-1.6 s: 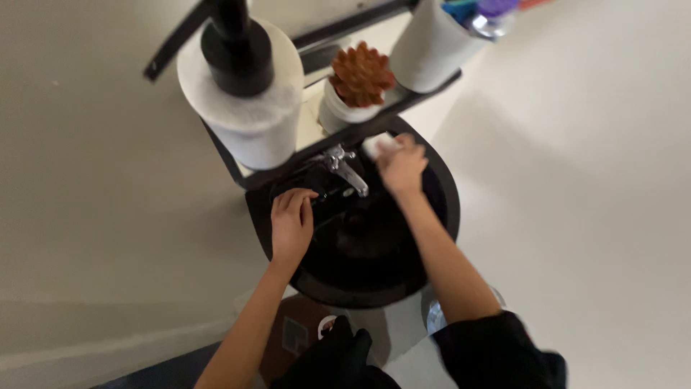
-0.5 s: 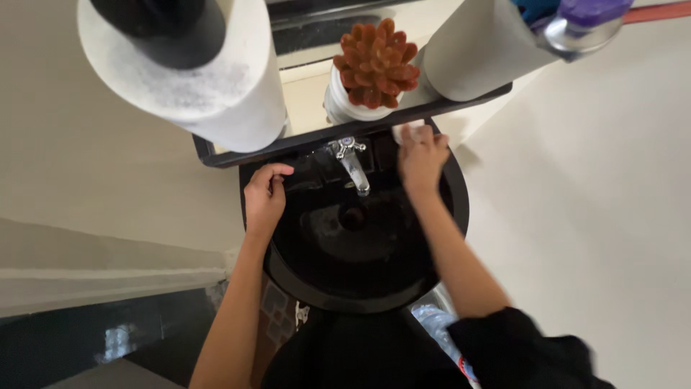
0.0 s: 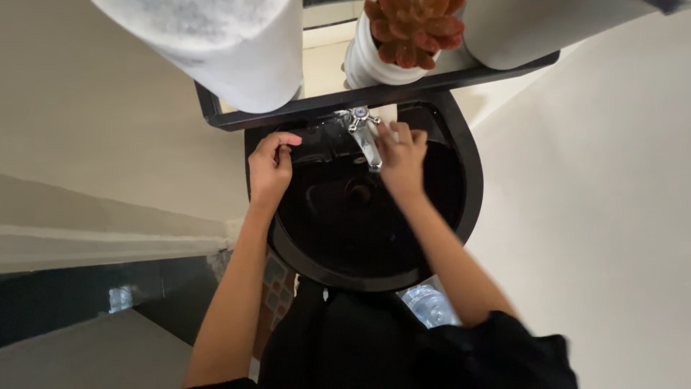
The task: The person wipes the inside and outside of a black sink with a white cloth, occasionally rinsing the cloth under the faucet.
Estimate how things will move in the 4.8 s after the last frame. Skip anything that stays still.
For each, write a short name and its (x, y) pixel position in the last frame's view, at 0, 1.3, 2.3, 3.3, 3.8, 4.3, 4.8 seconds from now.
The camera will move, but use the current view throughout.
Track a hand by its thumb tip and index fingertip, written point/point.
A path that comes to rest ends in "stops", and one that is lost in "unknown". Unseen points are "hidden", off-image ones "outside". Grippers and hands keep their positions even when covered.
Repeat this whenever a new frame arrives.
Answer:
white sponge cloth: (384, 116) (455, 102) (379, 140) (309, 139) (286, 141) (284, 151) (260, 140)
left hand: (284, 146)/(294, 138) (292, 145)/(303, 141) (274, 140)/(280, 134) (228, 148)/(243, 137) (225, 138)/(241, 126) (209, 168)/(220, 159) (219, 175)/(223, 168)
right hand: (383, 144)/(377, 127) (444, 117)/(445, 97) (389, 153)/(388, 144) (306, 159)/(305, 133) (290, 160)/(285, 135) (291, 163)/(275, 143) (276, 158)/(250, 147)

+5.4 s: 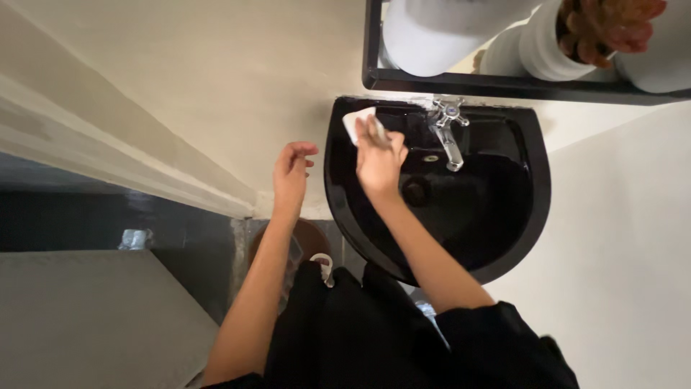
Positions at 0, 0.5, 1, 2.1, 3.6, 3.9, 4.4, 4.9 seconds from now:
white sponge cloth: (362, 126) (372, 210) (455, 217) (407, 194) (437, 204) (481, 132) (462, 143) (424, 180)
chrome cross-shaped faucet handle: (450, 112) (450, 112) (445, 120) (448, 112) (447, 120) (452, 113) (434, 128) (434, 128)
left hand: (302, 152)/(312, 149) (366, 136)/(382, 129) (439, 130)/(459, 114) (450, 120)/(448, 115) (435, 135)/(456, 125) (446, 126)/(470, 110) (357, 125)/(372, 116) (350, 121)/(363, 123)
right hand: (364, 147)/(362, 124) (381, 219)/(375, 209) (486, 208)/(448, 193) (415, 177)/(415, 180) (429, 198)/(432, 181) (465, 142)/(479, 121) (452, 157)/(454, 140) (426, 196)/(421, 186)

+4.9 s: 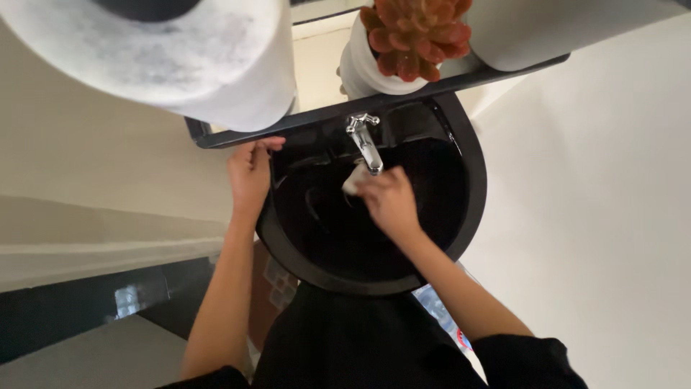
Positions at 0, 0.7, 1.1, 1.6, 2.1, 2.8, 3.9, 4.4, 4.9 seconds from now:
white sponge cloth: (358, 179) (258, 175) (226, 184) (282, 282) (329, 268) (345, 270) (326, 243) (339, 188) (351, 187)
left hand: (260, 145)/(275, 142) (196, 163)/(196, 149) (178, 213)/(181, 199) (210, 196)/(223, 189) (277, 210)/(286, 203) (288, 229)/(298, 216) (260, 224)/(264, 183) stops
right hand: (366, 195)/(357, 186) (263, 196)/(252, 172) (235, 199)/(217, 185) (292, 300)/(272, 287) (337, 279)/(333, 270) (347, 282)/(342, 275) (351, 244)/(321, 248) (360, 189)/(335, 185) (371, 188)/(338, 188)

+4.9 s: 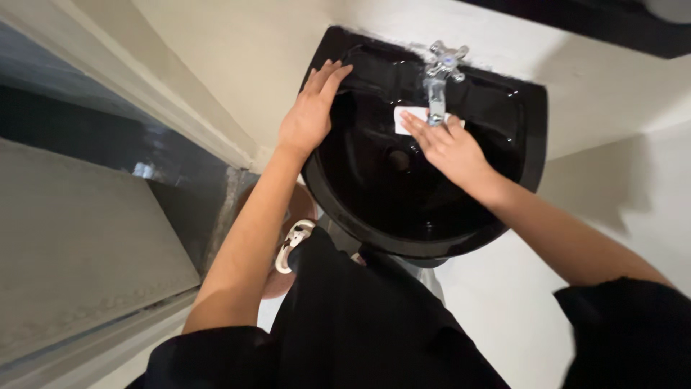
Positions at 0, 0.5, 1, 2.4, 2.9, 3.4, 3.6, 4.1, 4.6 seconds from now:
white sponge cloth: (415, 121) (404, 122) (412, 128) (391, 155) (356, 162) (447, 157) (436, 200) (463, 192) (469, 158)
left hand: (319, 104)/(347, 66) (318, 103)/(343, 69) (324, 103)/(353, 72) (324, 104)/(352, 73) (322, 102)/(350, 73) (331, 107)/(359, 84) (343, 115)/(369, 100) (407, 171)/(426, 174) (408, 171)/(421, 175)
right hand: (432, 133)/(404, 114) (427, 129)/(399, 114) (436, 143)/(411, 126) (399, 164)/(387, 143) (363, 188)/(362, 158) (450, 165)/(444, 148) (442, 214)/(434, 206) (458, 205)/(460, 202) (462, 176)/(468, 170)

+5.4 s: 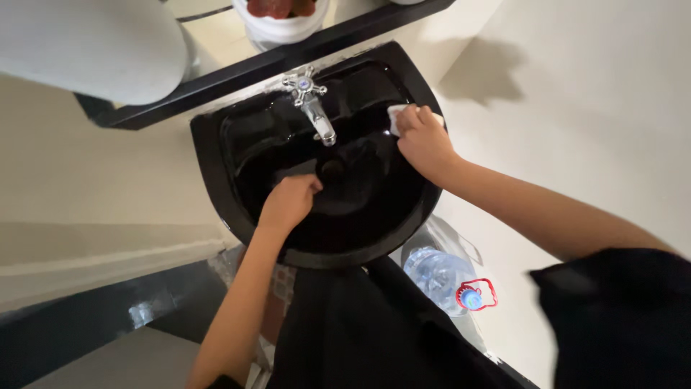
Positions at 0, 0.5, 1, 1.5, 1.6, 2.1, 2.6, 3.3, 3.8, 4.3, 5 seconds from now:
white sponge cloth: (403, 119) (381, 133) (296, 171) (366, 189) (340, 208) (376, 214) (365, 227) (336, 178) (337, 181) (332, 182) (350, 165)
left hand: (309, 188)/(318, 186) (280, 188)/(290, 183) (272, 192)/(279, 188) (270, 190)/(274, 189) (264, 191)/(269, 186) (258, 192)/(265, 174) (259, 188)/(270, 166) (311, 112)/(310, 75) (319, 107)/(310, 73) (318, 105)/(313, 72) (337, 159)/(319, 141)
right hand: (411, 139)/(409, 121) (385, 151)/(384, 143) (296, 192)/(296, 186) (375, 202)/(369, 198) (349, 220)/(345, 217) (390, 215)/(380, 214) (380, 236)/(375, 232) (343, 141)/(313, 149) (335, 154)/(333, 164) (328, 153)/(315, 166) (361, 145)/(347, 143)

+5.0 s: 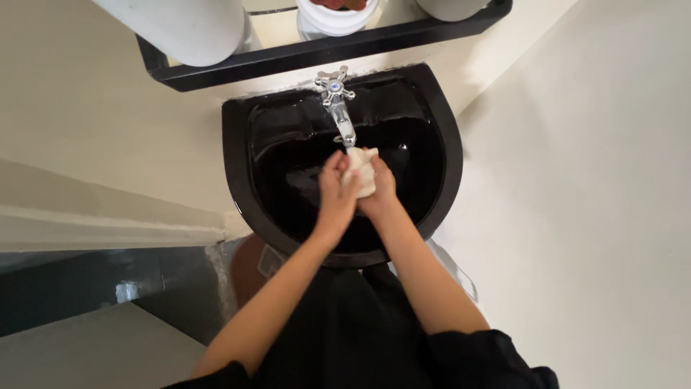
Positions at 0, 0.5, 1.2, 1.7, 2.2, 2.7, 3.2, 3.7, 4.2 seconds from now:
white sponge cloth: (361, 172) (365, 169) (357, 198) (288, 115) (354, 162) (429, 127) (429, 118) (270, 236) (256, 158)
left hand: (350, 163)/(336, 143) (359, 164)/(365, 166) (349, 174)/(359, 176) (264, 155)/(258, 141) (282, 161)/(291, 155) (325, 174)/(331, 168) (271, 199)/(279, 191) (181, 241)/(174, 236) (178, 284)/(185, 279)
right hand: (374, 155)/(361, 151) (379, 159)/(360, 147) (365, 176)/(358, 174) (280, 122)/(292, 89) (353, 174)/(356, 149) (421, 148)/(420, 122) (429, 135)/(430, 113) (267, 248)/(256, 229) (239, 183)/(243, 173)

